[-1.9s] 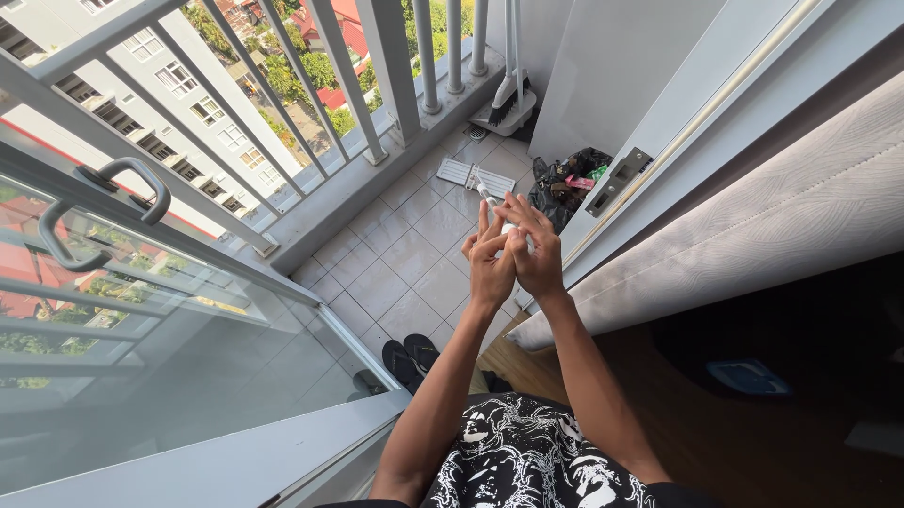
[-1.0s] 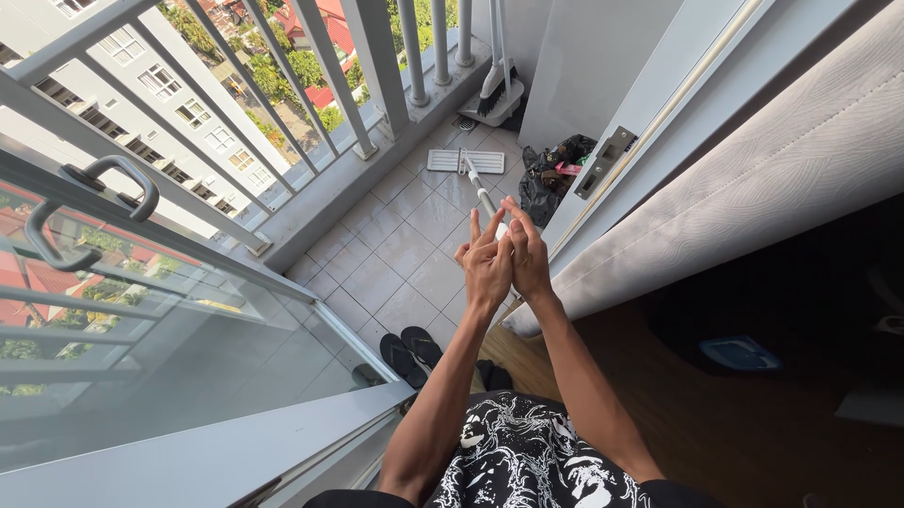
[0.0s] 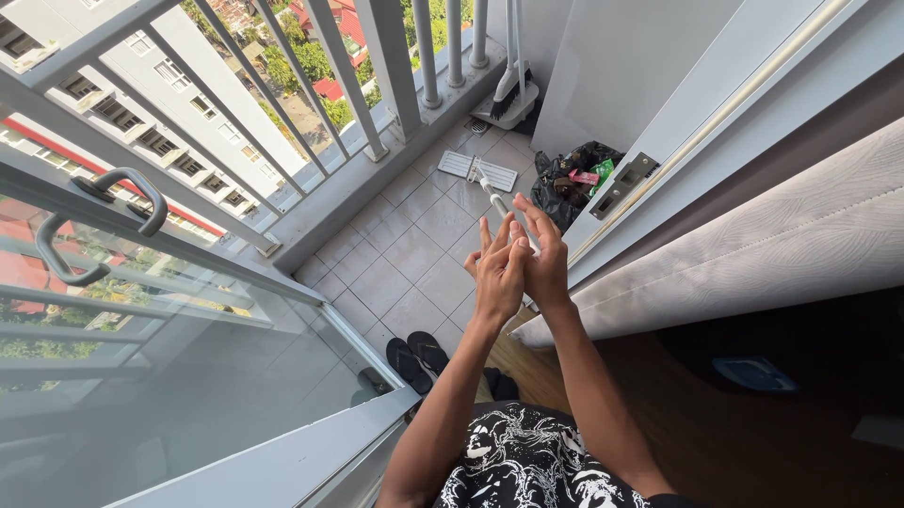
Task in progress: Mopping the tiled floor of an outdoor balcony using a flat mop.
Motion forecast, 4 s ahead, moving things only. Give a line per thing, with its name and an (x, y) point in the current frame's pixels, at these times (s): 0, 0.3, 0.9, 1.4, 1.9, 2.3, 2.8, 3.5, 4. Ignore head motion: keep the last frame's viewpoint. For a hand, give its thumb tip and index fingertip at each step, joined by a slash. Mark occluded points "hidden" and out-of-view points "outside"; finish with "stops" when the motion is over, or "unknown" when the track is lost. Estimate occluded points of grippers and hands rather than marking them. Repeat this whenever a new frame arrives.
white flat mop: (489, 190) (493, 182) (491, 189) (501, 231) (490, 205) (491, 189) (487, 190) (487, 215) (488, 196)
left hand: (523, 245)/(534, 254) (514, 246)/(524, 260) (508, 257)/(515, 274) (531, 274)/(540, 271) (522, 261)/(531, 260) (515, 255)/(520, 257) (518, 264)/(517, 257) (537, 278)/(536, 261) (518, 264)/(518, 260)
right hand: (514, 224)/(518, 199) (510, 229)/(517, 214) (493, 245)/(498, 231) (518, 252)/(514, 228) (507, 244)/(500, 231) (500, 243)/(493, 236) (497, 244)/(490, 233) (515, 244)/(494, 232) (500, 243)/(491, 237)

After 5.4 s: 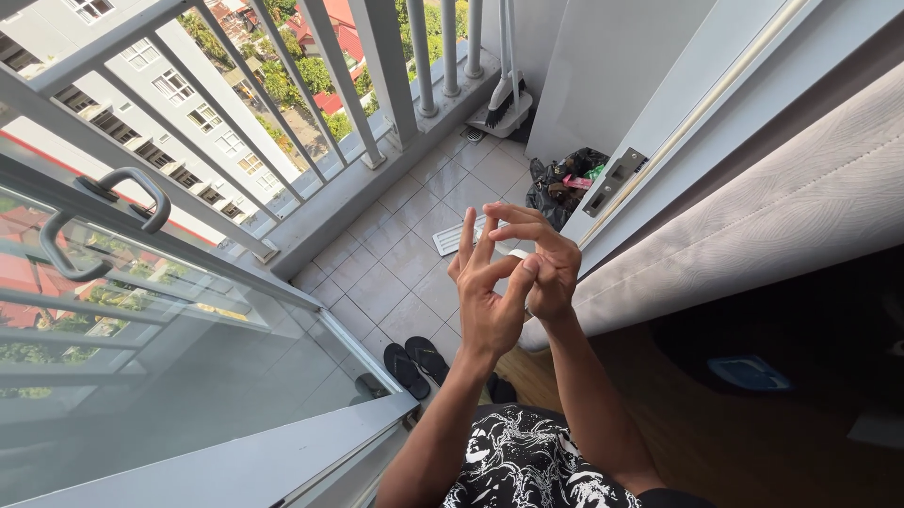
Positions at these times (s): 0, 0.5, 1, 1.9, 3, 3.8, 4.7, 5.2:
white flat mop: (480, 237) (480, 210) (487, 185) (474, 225) (474, 194) (479, 207) (471, 223) (470, 225)
left hand: (532, 268)/(535, 270) (520, 246)/(525, 247) (504, 232)/(510, 227) (516, 272)/(517, 264) (511, 257)/(508, 254) (497, 298)/(494, 237) (508, 260)/(497, 264) (508, 278)/(506, 267)
right hand: (530, 256)/(495, 235) (517, 238)/(486, 226) (516, 223)/(500, 217) (540, 270)/(499, 276) (516, 245)/(488, 231) (551, 241)/(505, 264) (485, 304)/(480, 303) (504, 295)/(497, 295)

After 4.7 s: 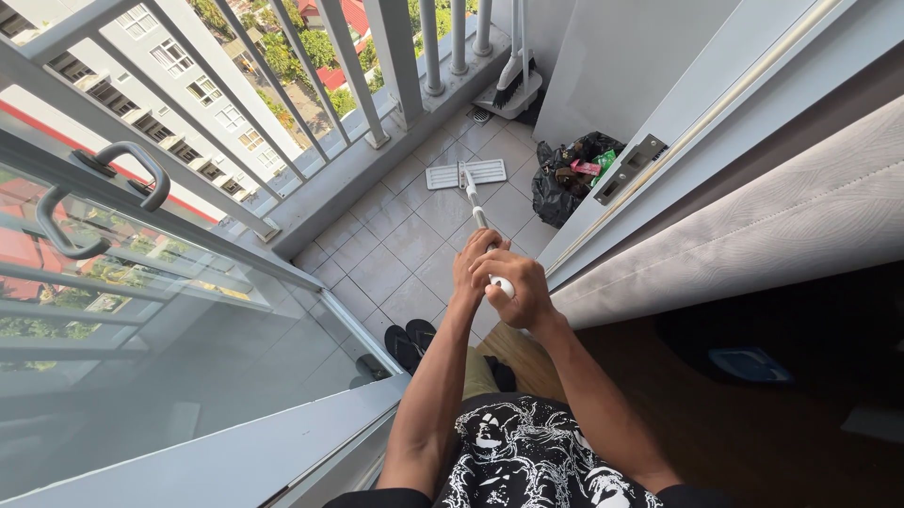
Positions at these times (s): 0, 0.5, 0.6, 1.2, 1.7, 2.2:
white flat mop: (475, 202) (473, 204) (472, 213) (472, 225) (458, 201) (465, 223)
left hand: (510, 242)/(498, 246) (509, 261)/(507, 250) (516, 269)/(510, 246) (517, 266)/(505, 268) (492, 251)/(482, 254) (513, 256)/(504, 262)
right hand: (488, 285)/(482, 283) (508, 275)/(500, 276) (517, 268)/(503, 270) (511, 277)/(489, 278) (471, 291)/(470, 289) (498, 294)/(492, 294)

